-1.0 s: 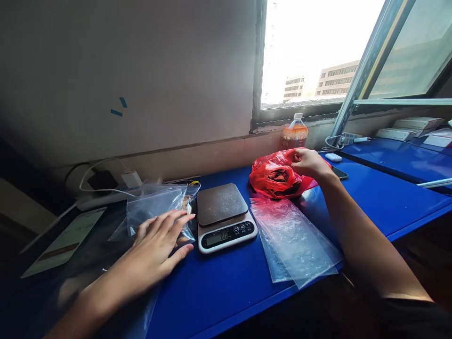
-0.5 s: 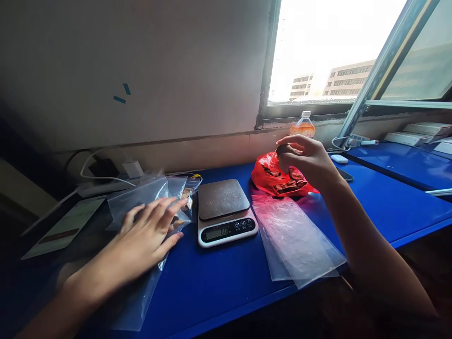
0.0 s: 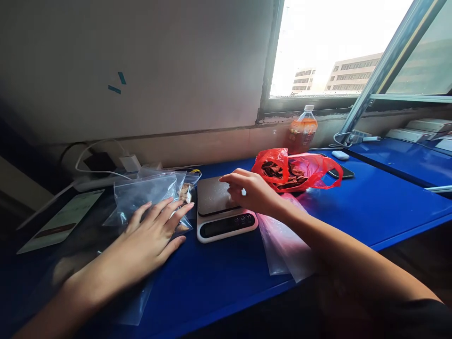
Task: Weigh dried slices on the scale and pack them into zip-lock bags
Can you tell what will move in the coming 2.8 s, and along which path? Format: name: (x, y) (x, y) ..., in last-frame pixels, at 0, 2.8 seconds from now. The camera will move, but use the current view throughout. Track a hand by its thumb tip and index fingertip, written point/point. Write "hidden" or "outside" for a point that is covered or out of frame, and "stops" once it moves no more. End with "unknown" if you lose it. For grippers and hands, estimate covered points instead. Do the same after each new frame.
left hand: (182, 232)/(192, 206) (186, 248)/(195, 230)
right hand: (233, 189)/(219, 184) (274, 158)/(266, 140)

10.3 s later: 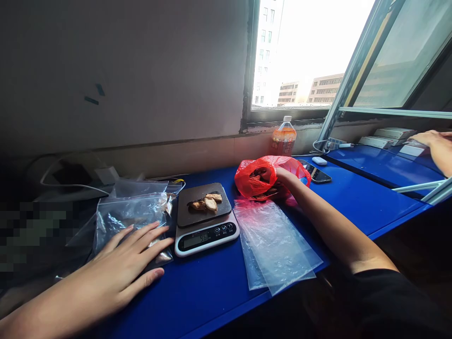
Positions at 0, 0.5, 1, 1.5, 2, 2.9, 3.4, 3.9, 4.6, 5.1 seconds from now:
red plastic bag: hidden (265, 177) (269, 178) (275, 180) stops
round pale dried slice: (210, 203) (210, 203) (210, 203) (210, 203) (210, 203) (210, 203) (202, 199) (190, 191) (182, 188) (187, 191)
angular dark-backed dried slice: hidden hidden hidden (259, 163) (268, 170) (254, 186) hidden hidden (217, 212) (217, 212)
left hand: (157, 269)/(173, 243) (156, 269)/(172, 243) (161, 272)/(176, 244) (157, 263)/(174, 236) (200, 209)/(200, 198) (197, 205)/(194, 196) (216, 216)/(218, 215) (189, 198)/(197, 191) (173, 191)/(178, 184) (177, 202)/(182, 187)

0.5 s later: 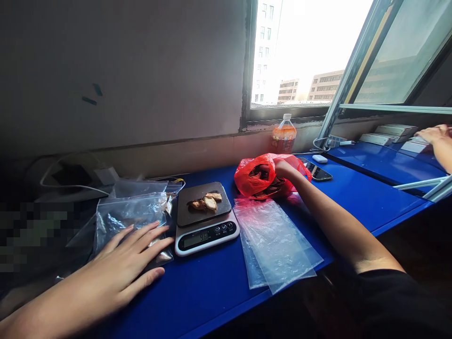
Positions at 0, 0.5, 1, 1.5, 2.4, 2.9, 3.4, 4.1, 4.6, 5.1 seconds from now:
red plastic bag: (265, 176) (268, 177) (274, 179) (274, 179) (274, 179) (274, 179) (274, 179) (274, 179) (274, 179) (262, 182)
round pale dried slice: (210, 202) (210, 202) (210, 202) (210, 202) (210, 202) (202, 198) (189, 191) (180, 188) (185, 191) (186, 194)
angular dark-backed dried slice: hidden hidden (258, 163) (267, 169) (252, 186) hidden hidden (216, 212) stops
left hand: (156, 269)/(171, 243) (161, 273)/(176, 244) (156, 263)/(173, 236) (200, 209)/(200, 198) (196, 205)/(193, 196) (216, 216)/(217, 215) (188, 198)/(195, 191) (171, 191)/(176, 185) (176, 203)/(181, 187) (178, 203)/(191, 188)

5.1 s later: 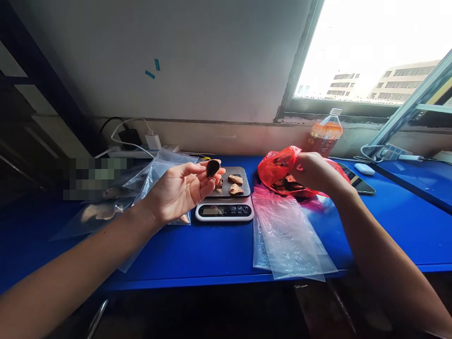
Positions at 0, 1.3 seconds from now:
red plastic bag: (288, 173) (300, 176)
left hand: (206, 173)/(218, 163) (235, 188)/(241, 187)
right hand: (298, 161)/(298, 168) (250, 191)/(242, 189)

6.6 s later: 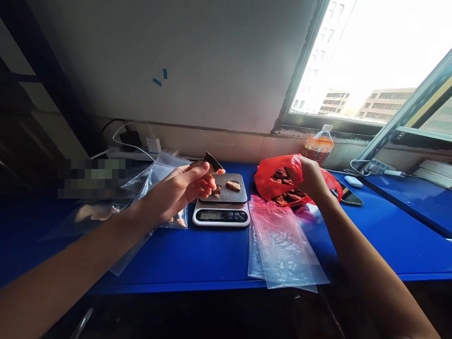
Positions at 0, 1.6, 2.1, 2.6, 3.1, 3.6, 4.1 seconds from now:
angular dark-backed dried slice: (213, 162) (210, 158) (194, 161) (198, 176) (202, 179) stops
dark-edged oval dried slice: hidden hidden (249, 183) (234, 194) stops
left hand: (210, 166)/(217, 174) (206, 161)/(213, 175) (194, 167)/(195, 176) (198, 180)/(201, 191) (203, 183)/(200, 196) (202, 183)/(202, 198) (203, 184)/(207, 196)

